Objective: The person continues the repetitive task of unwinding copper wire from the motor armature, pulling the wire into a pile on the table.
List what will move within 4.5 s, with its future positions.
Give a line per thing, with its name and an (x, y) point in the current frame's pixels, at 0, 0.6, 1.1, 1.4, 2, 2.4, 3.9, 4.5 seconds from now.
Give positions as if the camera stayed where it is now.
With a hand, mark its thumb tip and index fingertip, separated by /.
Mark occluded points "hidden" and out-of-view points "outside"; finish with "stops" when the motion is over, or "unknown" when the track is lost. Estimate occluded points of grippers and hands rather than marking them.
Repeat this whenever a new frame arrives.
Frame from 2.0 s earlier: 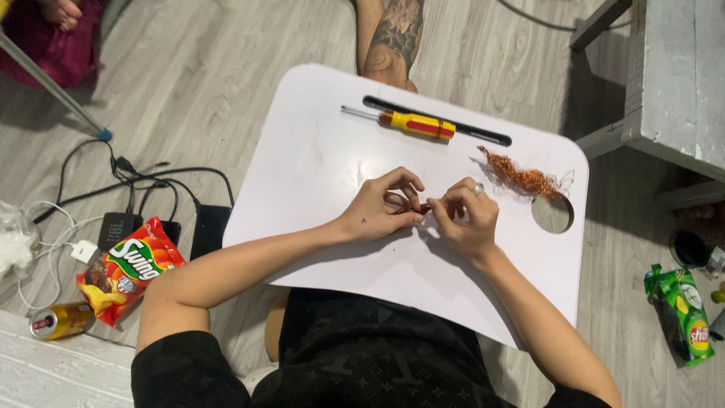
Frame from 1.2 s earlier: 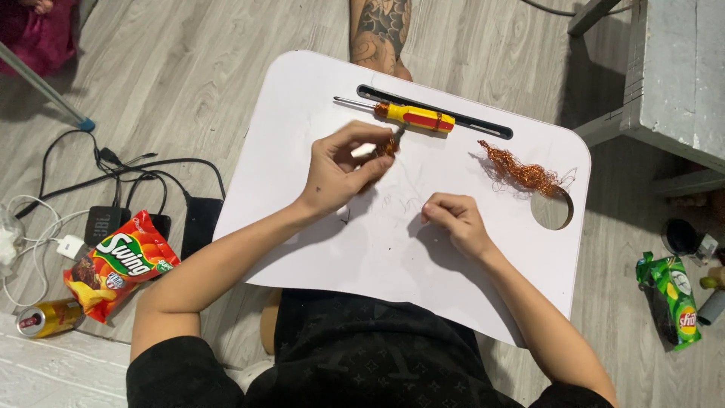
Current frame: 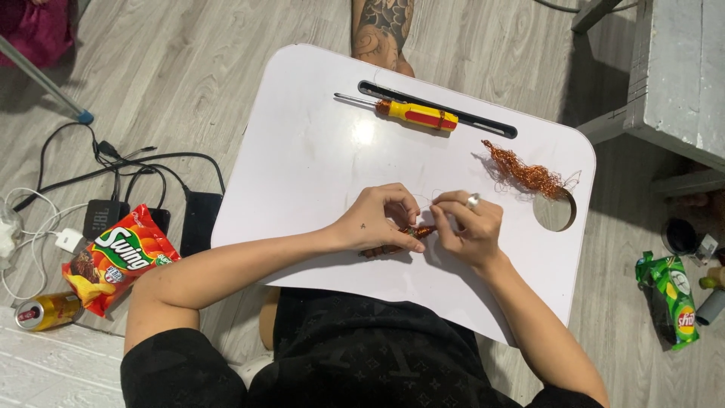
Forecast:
copper-wound motor armature: (401, 239) (412, 218) (424, 214) (424, 212) (426, 210) (428, 211) (415, 209) (421, 229)
thin copper wire strand: (428, 204) (441, 187) (438, 184) (438, 184) (438, 184) (438, 184) hidden hidden
left hand: (421, 248)/(413, 224) (393, 227)/(403, 200) (171, 209)/(164, 198) (197, 232)/(154, 195) (193, 224)/(174, 208) (122, 187)/(131, 202) (428, 226)/(427, 208) (429, 242)/(434, 235)
right hand: (427, 202)/(431, 215) (438, 193)/(437, 202) (454, 190)/(451, 194) (453, 188)/(451, 193) (455, 187)/(453, 191) (455, 188)/(452, 192) (435, 196)/(433, 202) (447, 188)/(446, 191)

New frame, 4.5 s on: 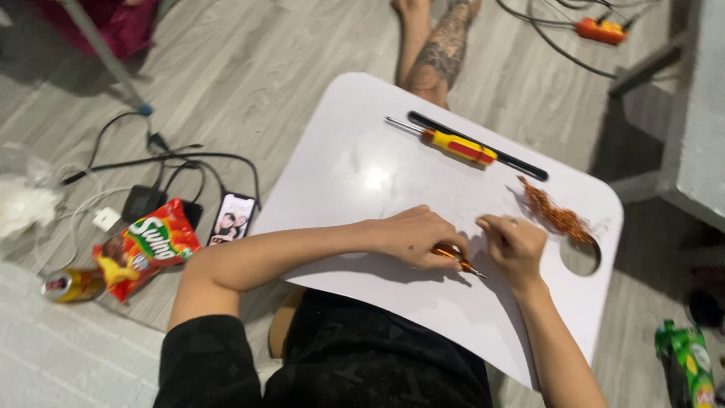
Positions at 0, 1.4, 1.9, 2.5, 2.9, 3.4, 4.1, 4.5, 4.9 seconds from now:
copper-wound motor armature: (452, 255) (463, 214) (462, 215) (446, 240) (453, 179) (458, 249) (449, 193) (448, 241) (448, 246)
thin copper wire strand: hidden hidden hidden (477, 212) (468, 209) (465, 226) (468, 221) stops
left hand: (459, 268)/(464, 262) (476, 194)/(491, 203) (473, 228)/(489, 203) (458, 257)/(471, 241) (463, 184)/(473, 183) (465, 255)/(477, 224) (461, 199)/(471, 202) (468, 240)/(479, 212) (457, 258)/(467, 253)
right hand: (481, 219)/(479, 222) (487, 200)/(483, 204) (492, 204)/(486, 207) (490, 221)/(493, 222) (484, 224)/(483, 227) (480, 219)/(483, 224) (485, 233)/(479, 240) (474, 226)/(467, 228) (476, 225)/(495, 245)

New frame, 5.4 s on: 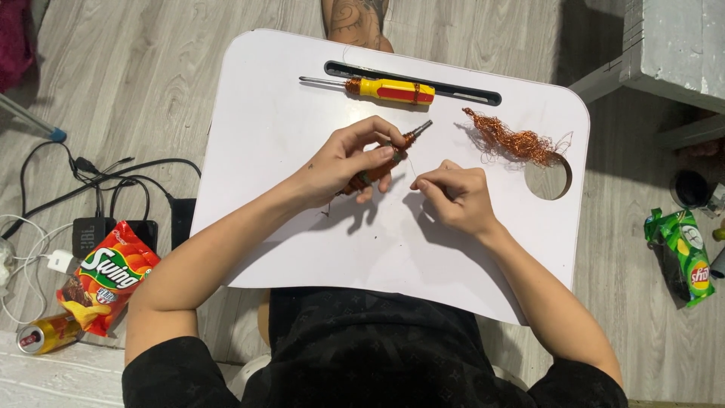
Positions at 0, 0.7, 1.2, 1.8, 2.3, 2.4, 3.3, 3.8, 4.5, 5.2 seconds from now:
copper-wound motor armature: (379, 164) (392, 214) (389, 166) (395, 175) (400, 218) (395, 220) (378, 170) (372, 172) (392, 210) (395, 224)
left hand: (390, 152)/(404, 144) (406, 221)/(416, 211) (398, 164)/(408, 158) (402, 179)/(419, 178) (412, 228)/(423, 178) (408, 232)/(417, 181) (394, 177)/(393, 170) (390, 177)/(394, 169) (401, 219)/(408, 179) (403, 238)/(413, 191)
right hand: (419, 182)/(413, 188) (414, 179)/(431, 187) (441, 182)/(432, 183) (425, 178)/(412, 175) (426, 168)/(433, 164) (423, 174)/(434, 170) (424, 184)/(431, 192) (407, 197)/(411, 203) (413, 181)/(428, 196) (420, 185)/(444, 197)

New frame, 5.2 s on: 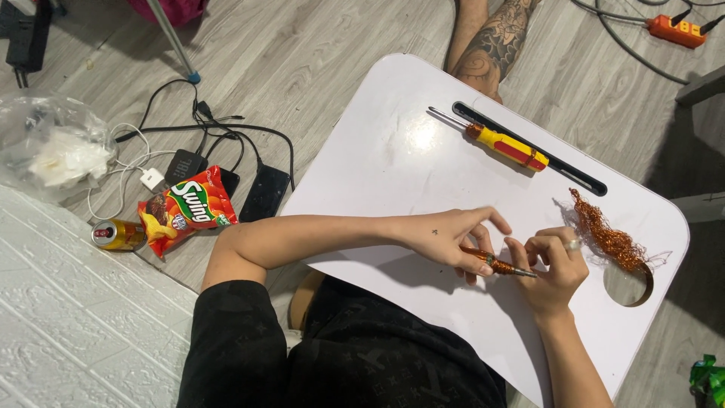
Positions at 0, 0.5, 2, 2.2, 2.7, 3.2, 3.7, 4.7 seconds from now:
copper-wound motor armature: (483, 260) (477, 267) (476, 163) (477, 171) (484, 200) (496, 215) (476, 278) (478, 172)
thin copper wire strand: hidden hidden (507, 200) (511, 200) (513, 212) (517, 234) (515, 225) (509, 206)
left hand: (490, 275)/(508, 237) (483, 281)/(500, 267) (481, 152)/(486, 149) (485, 158)/(492, 155) (499, 182)/(513, 179) (507, 231)/(525, 207) (482, 301)/(509, 250) (497, 178)/(503, 163)
right hand: (509, 235)/(527, 254) (506, 248)/(531, 262) (530, 231)/(525, 234) (534, 228)/(532, 231) (525, 228)/(525, 233) (519, 224)/(520, 229) (535, 224)/(535, 230) (527, 233)/(525, 235)

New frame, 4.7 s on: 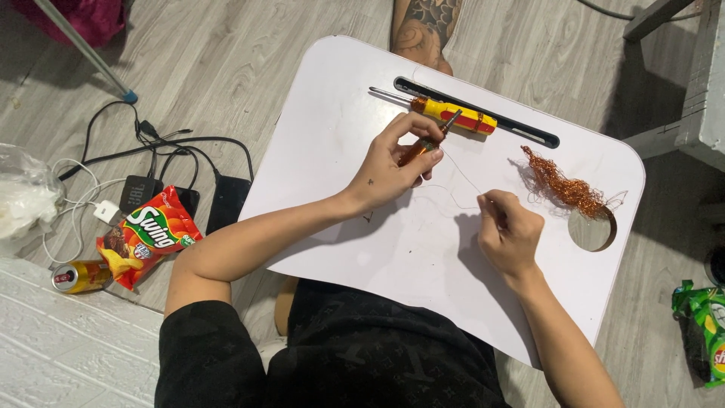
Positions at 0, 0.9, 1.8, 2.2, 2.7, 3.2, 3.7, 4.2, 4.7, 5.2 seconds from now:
copper-wound motor armature: (419, 148) (435, 237) (434, 202) (435, 247) (437, 240) (431, 227) (429, 180) (441, 217) (429, 244) (432, 227)
thin copper wire strand: (463, 176) (475, 214) hidden hidden hidden hidden (458, 199) hidden hidden hidden
left hand: (439, 152)/(441, 135) (444, 254)/(459, 232) (453, 214)/(454, 197) (449, 271)/(459, 246) (440, 260)/(469, 219) (442, 246)/(455, 228) (447, 189)/(452, 172) (457, 223)/(472, 191) (438, 261)/(451, 241) (445, 243)/(453, 232)
right hand: (484, 199)/(483, 202) (486, 200)/(491, 202) (462, 214)/(463, 220) (459, 218)/(462, 224) (466, 212)/(473, 215) (470, 213)/(479, 225) (458, 213)/(461, 222) (469, 208)/(463, 213) (446, 230)/(461, 229) (456, 223)/(471, 228)

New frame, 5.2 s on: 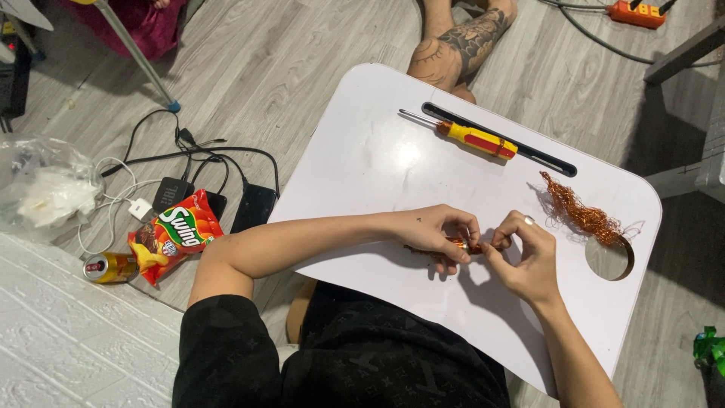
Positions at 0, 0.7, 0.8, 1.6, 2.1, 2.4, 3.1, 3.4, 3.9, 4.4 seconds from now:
copper-wound motor armature: (455, 245) (459, 226) (458, 224) (457, 221) (457, 221) (458, 222) (458, 221) (459, 221) (461, 229) (464, 223)
left hand: (468, 261)/(475, 251) (473, 233)/(474, 226) (475, 227)/(474, 219) (473, 224)/(473, 221) (473, 226)/(474, 222) (473, 227)/(474, 223) (473, 226)/(474, 223) (475, 226)/(475, 222) (479, 238)/(480, 216) (476, 226)/(483, 212)
right hand: (478, 242)/(494, 248) (487, 224)/(491, 229) (483, 227)/(484, 230) (479, 231)/(479, 237) (478, 231)/(478, 236) (478, 230)/(478, 236) (478, 230)/(478, 234) (476, 228)/(477, 232) (482, 233)/(483, 235) (486, 221)/(487, 223)

